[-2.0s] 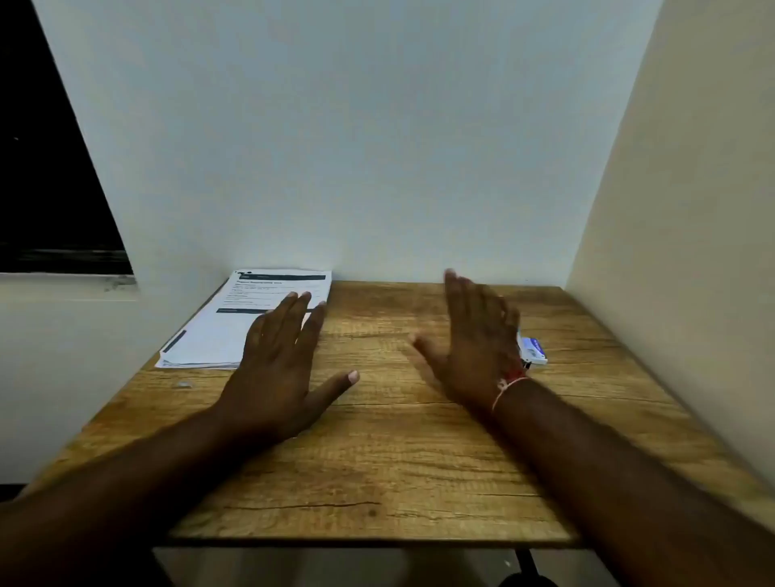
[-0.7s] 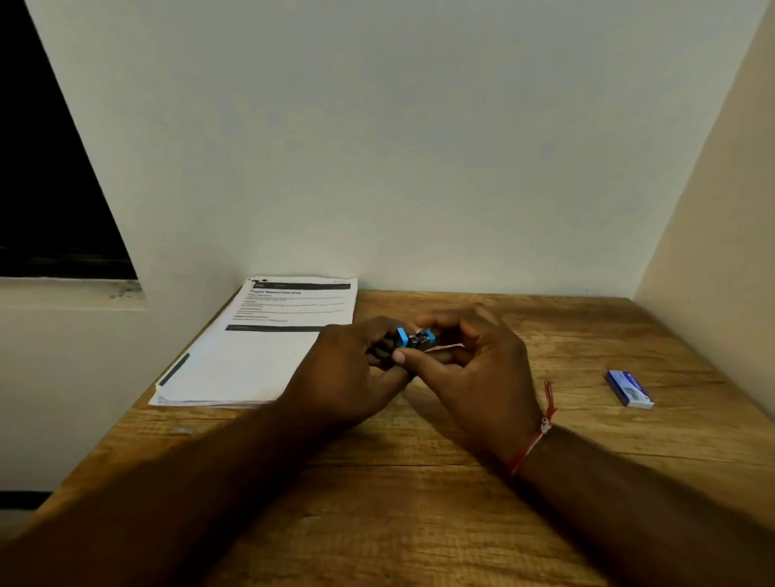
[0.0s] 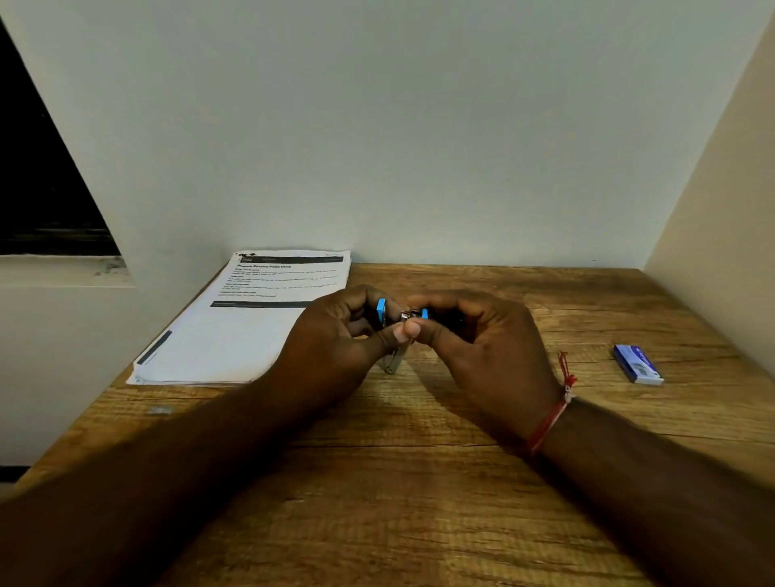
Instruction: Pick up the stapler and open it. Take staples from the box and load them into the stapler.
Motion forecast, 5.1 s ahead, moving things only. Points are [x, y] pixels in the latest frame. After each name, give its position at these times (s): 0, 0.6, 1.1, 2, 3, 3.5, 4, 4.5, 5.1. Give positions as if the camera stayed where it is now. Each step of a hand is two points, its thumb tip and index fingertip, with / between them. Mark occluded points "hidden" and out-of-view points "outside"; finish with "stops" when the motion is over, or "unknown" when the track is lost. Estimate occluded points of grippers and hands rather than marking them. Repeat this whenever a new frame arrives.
small metal stapler with blue tips: [401, 327] [412, 331] [411, 347] [408, 374] [406, 358] [400, 376] [407, 380] stops
left hand: [409, 329]/[397, 321] [382, 342]/[363, 331] [414, 386]/[402, 362] [408, 337]/[404, 321] [360, 309]/[367, 302] [369, 321]/[372, 313] [370, 332]/[375, 320] stops
right hand: [415, 323]/[415, 300] [461, 299]/[458, 281] [465, 295]/[454, 277] [421, 336]/[424, 308] [458, 392]/[445, 355] [432, 364]/[421, 313] [411, 350]/[394, 318] [405, 360]/[397, 346] [415, 365]/[422, 358]

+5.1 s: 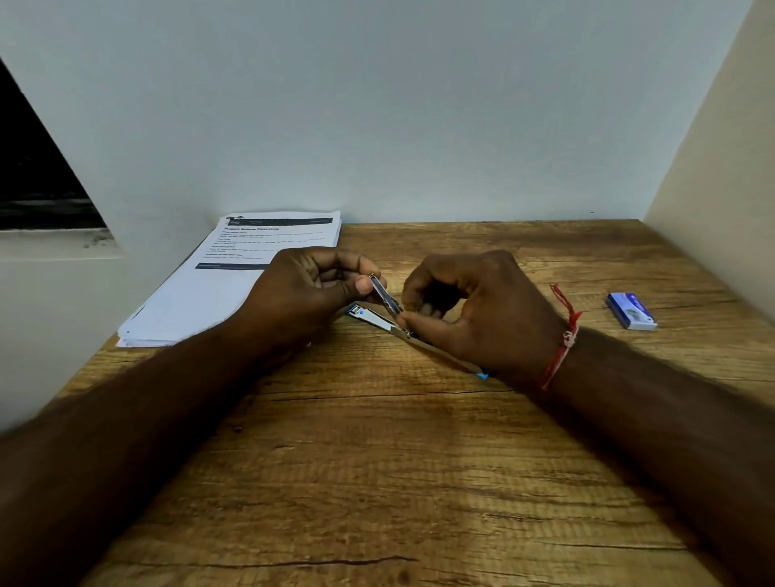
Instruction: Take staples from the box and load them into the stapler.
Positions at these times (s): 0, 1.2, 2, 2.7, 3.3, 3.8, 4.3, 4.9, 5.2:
small metal stapler with blue tips: [398, 328] [405, 298] [409, 304] [420, 269] [412, 285] [420, 268] [430, 297] [417, 311] [414, 312]
left hand: [361, 289]/[364, 280] [373, 293]/[369, 259] [382, 279]/[382, 286] [381, 312]/[381, 290] [379, 316]/[378, 304] [391, 309]/[388, 271] [392, 298]/[392, 274] [386, 303]/[383, 296] [386, 301]/[388, 292]
right hand: [407, 318]/[413, 310] [416, 317]/[424, 314] [412, 319]/[425, 299] [434, 294]/[428, 261] [431, 301]/[428, 279] [445, 267]/[436, 276] [433, 296]/[425, 322] [429, 281]/[441, 280] [443, 292]/[449, 285]

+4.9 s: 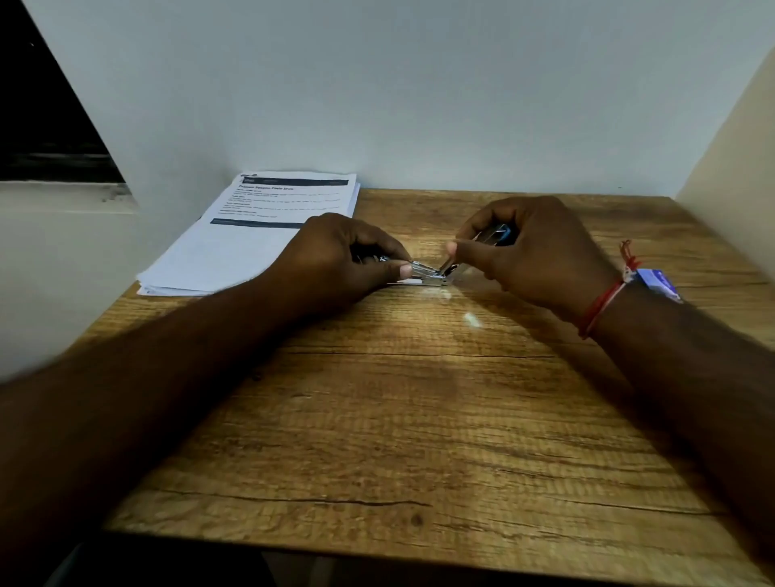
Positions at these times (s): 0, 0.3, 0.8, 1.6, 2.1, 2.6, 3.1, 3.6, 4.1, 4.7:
small blue staple box: [659, 284] [659, 284] [659, 284] [659, 284] [659, 284] [661, 283] [664, 281] [485, 248] [447, 260] [442, 274]
left hand: [406, 268]/[403, 261] [406, 265]/[408, 257] [409, 272]/[405, 255] [408, 275]/[402, 261] [411, 275]/[403, 255] [413, 277]/[404, 241] [418, 258]/[405, 218] [424, 241]/[403, 254] [423, 258]/[412, 278] [425, 271]/[414, 288]
right hand: [452, 247]/[464, 247] [466, 259]/[472, 253] [464, 275]/[459, 250] [449, 262]/[452, 251] [464, 268]/[468, 253] [482, 254]/[478, 208] [650, 316]/[643, 276] [491, 273]/[464, 212] [449, 278]/[447, 211] [465, 301]/[456, 237]

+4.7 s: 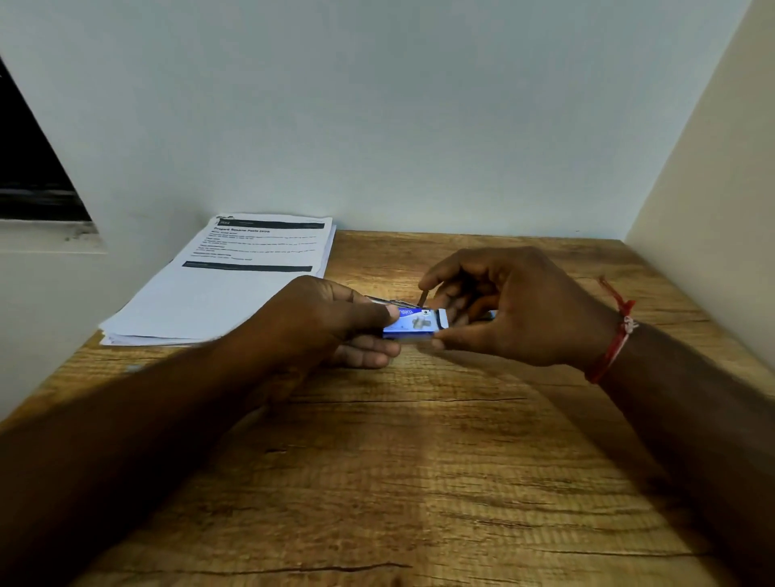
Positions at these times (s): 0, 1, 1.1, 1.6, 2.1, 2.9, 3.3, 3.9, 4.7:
small blue staple box: [414, 321] [405, 374] [403, 374] [405, 373] [408, 375] [415, 377] stops
short strip of silver staples: hidden hidden hidden hidden [441, 362] [425, 320] [417, 307] [415, 280] [408, 304]
left hand: [398, 316]/[389, 331] [394, 391]/[378, 367] [393, 390]/[377, 366] [397, 393]/[381, 365] [397, 392]/[384, 368] [407, 314]/[413, 321] [400, 304]/[406, 324] [382, 319]/[369, 273] [375, 310]/[374, 301]
right hand: [437, 345]/[427, 283] [447, 387]/[427, 343] [442, 370]/[432, 350] [445, 358]/[445, 359] [446, 369]/[449, 357] [441, 314]/[424, 305] [432, 309]/[418, 284] [427, 282]/[427, 274] [418, 300]/[417, 298]

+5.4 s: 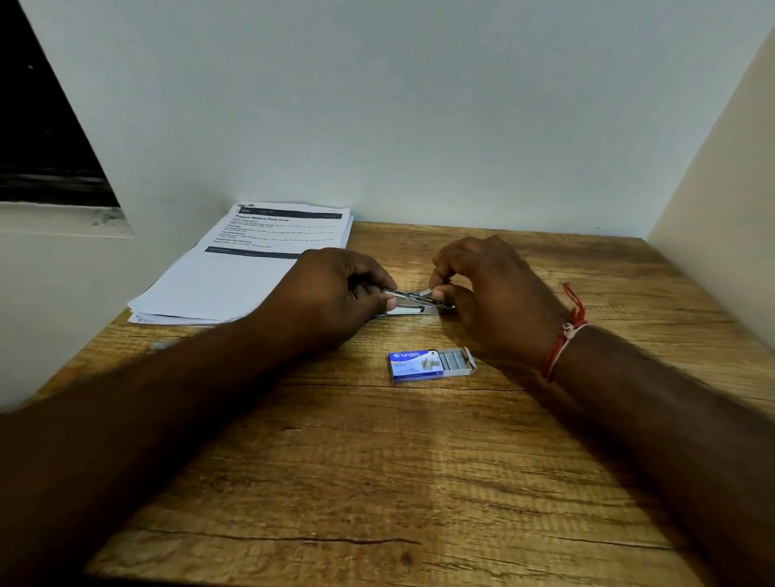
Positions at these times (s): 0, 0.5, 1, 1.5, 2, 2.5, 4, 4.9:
small metal stapler with blue tips: [421, 305] [421, 307] [426, 303] [428, 302] [440, 269] [439, 269] [442, 276] [439, 279]
short strip of silver staples: [425, 293] [423, 298] [419, 296] [423, 296] [416, 288] [419, 292] [435, 275] [433, 274]
left hand: [392, 301]/[391, 290] [393, 303]/[392, 291] [393, 300]/[392, 288] [396, 300]/[394, 286] [410, 307]/[405, 298] [418, 315]/[413, 303] [421, 303]/[430, 275] [418, 300]/[429, 273]
right hand: [440, 289]/[438, 289] [436, 296]/[434, 294] [441, 298]/[434, 280] [444, 284]/[441, 273] [448, 252]/[443, 231] [444, 256]/[440, 237] [455, 246]/[468, 205] [452, 248]/[465, 210]

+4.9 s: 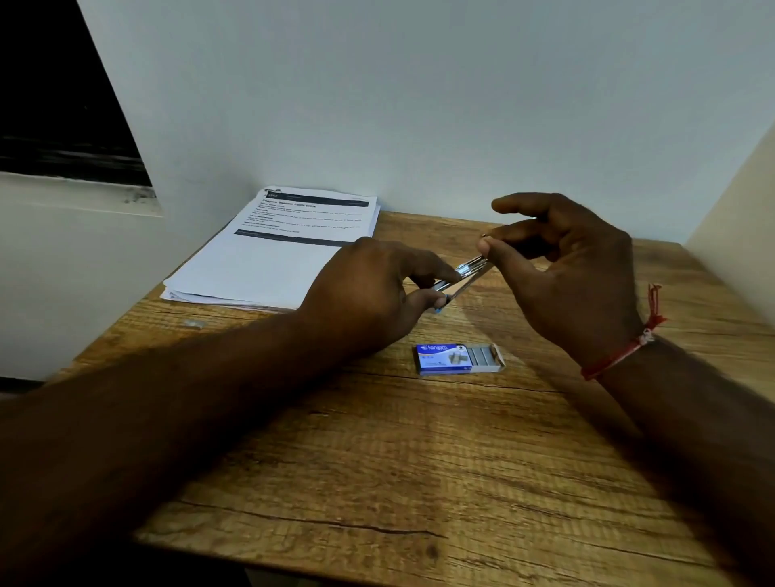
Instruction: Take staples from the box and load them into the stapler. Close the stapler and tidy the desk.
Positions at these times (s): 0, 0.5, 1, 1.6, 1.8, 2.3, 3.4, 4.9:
small metal stapler with blue tips: [470, 274] [459, 292] [459, 302] [450, 301] [452, 300] [455, 303] [470, 299] [449, 308]
short strip of silver staples: [464, 269] [450, 286] hidden hidden hidden hidden hidden hidden
left hand: [446, 294]/[459, 267] [430, 292]/[432, 289] [430, 301]/[427, 297] [425, 300]/[422, 297] [429, 300]/[426, 298] [435, 304]/[434, 304] [430, 304]/[429, 289] [435, 325]/[435, 289]
right hand: [486, 243]/[502, 204] [480, 273]/[482, 260] [471, 290]/[476, 282] [464, 288]/[465, 284] [468, 284]/[470, 281] [471, 296]/[457, 291] [492, 305]/[494, 281] [453, 313]/[445, 290]

